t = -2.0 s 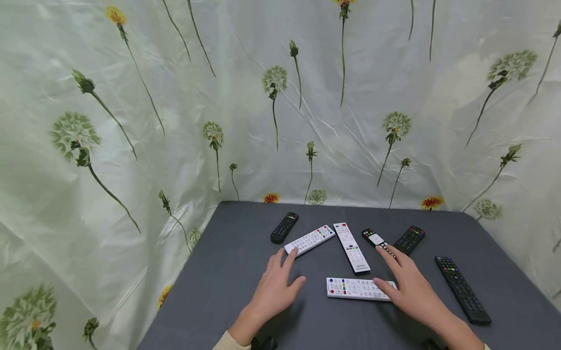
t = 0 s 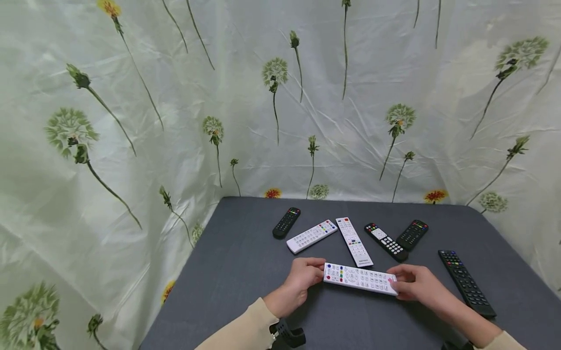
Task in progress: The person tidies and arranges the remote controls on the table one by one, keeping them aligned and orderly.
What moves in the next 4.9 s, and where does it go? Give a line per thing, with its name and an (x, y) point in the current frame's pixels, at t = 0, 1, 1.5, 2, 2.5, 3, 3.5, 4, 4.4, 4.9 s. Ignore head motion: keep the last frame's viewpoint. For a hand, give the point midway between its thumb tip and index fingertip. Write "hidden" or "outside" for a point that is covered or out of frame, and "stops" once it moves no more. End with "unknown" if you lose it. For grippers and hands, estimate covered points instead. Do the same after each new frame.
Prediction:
long white remote control with pink logo: (361, 279) (313, 264) (282, 256) (260, 255) (248, 250) (247, 249) (246, 251) (241, 257) stops
left hand: (324, 273) (281, 246) (254, 236) (238, 231) (233, 224) (236, 219) (235, 223) (237, 230) stops
right hand: (387, 282) (337, 276) (299, 270) (273, 274) (256, 270) (253, 270) (249, 272) (243, 276) stops

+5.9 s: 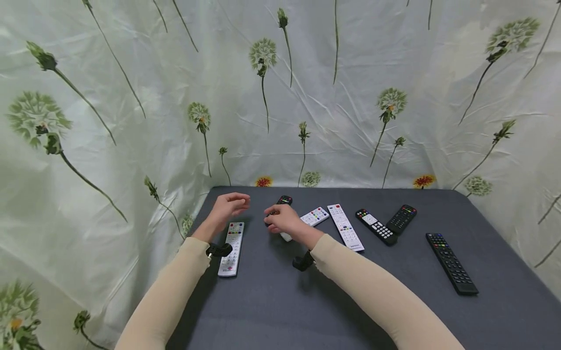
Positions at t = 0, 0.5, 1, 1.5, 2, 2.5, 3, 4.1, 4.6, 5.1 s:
small black remote control: (279, 211) (279, 211) (278, 212) (279, 208) (279, 204) (275, 206) (268, 218) (259, 237) (256, 243) (256, 246)
left hand: (243, 199) (255, 201) (264, 213) (268, 213) (269, 212) (265, 212) (256, 208) (249, 213) (251, 218) (250, 221)
right hand: (261, 217) (276, 204) (279, 214) (279, 212) (279, 210) (278, 213) (271, 226) (262, 246) (257, 251) (255, 251)

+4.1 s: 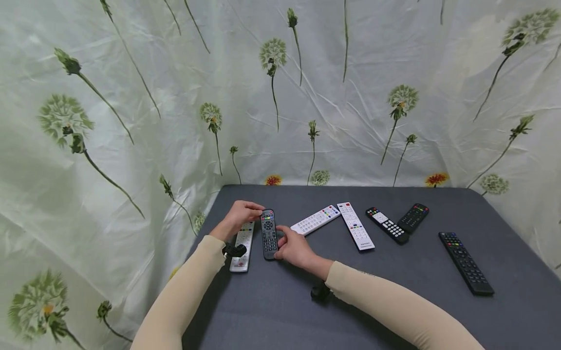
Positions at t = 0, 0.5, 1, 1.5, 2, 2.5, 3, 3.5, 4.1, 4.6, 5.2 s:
left hand: (259, 211) (261, 216) (260, 219) (259, 222) (261, 223) (261, 224) (267, 212) (285, 211) (295, 217) (298, 226) (301, 229)
right hand: (272, 243) (267, 248) (265, 248) (265, 249) (267, 251) (267, 250) (277, 235) (300, 220) (322, 222) (316, 228) (315, 229)

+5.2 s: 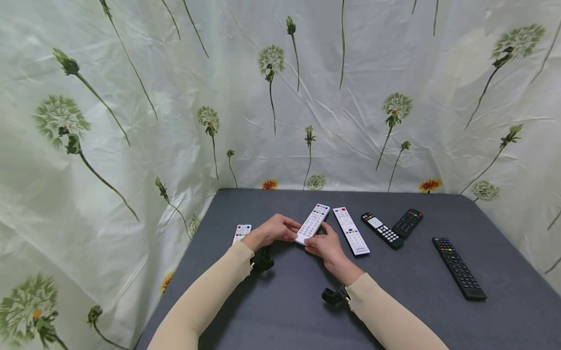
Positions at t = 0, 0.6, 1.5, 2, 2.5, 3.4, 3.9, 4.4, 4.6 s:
white remote control with colored buttons: (312, 224) (312, 218) (294, 230) (286, 243) (286, 244) stops
left hand: (297, 233) (299, 222) (286, 216) (279, 213) (279, 215) (279, 219) stops
right hand: (311, 233) (311, 229) (297, 241) (289, 254) (288, 256) (287, 258) stops

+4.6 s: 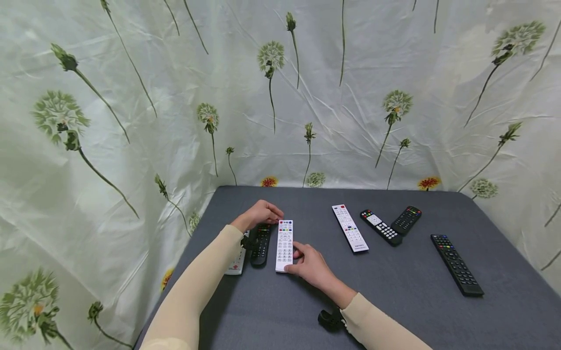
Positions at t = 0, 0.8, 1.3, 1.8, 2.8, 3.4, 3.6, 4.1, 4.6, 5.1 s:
slim white remote control with red button: (350, 227) (350, 227) (350, 227) (350, 227) (349, 229) (346, 224) (344, 222) (334, 223) (319, 231) (314, 238)
left hand: (278, 218) (296, 209) (319, 215) (335, 227) (345, 241) (343, 236) (341, 236) (328, 237) (313, 247) (307, 246)
right hand: (286, 257) (314, 226) (348, 216) (360, 222) (356, 243) (352, 238) (350, 236) (339, 237) (324, 245) (318, 253)

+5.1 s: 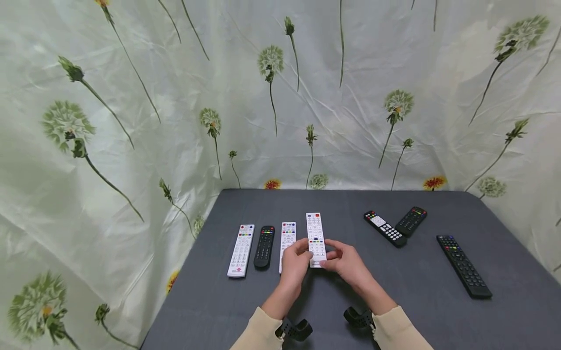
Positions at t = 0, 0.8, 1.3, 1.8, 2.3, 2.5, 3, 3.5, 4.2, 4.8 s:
left hand: (309, 247) (306, 249) (308, 249) (304, 247) (306, 238) (317, 229) (352, 214) (361, 206) (363, 211) (361, 216)
right hand: (320, 254) (317, 261) (315, 263) (316, 264) (335, 243) (352, 233) (390, 226) (407, 237) (405, 242) (403, 245)

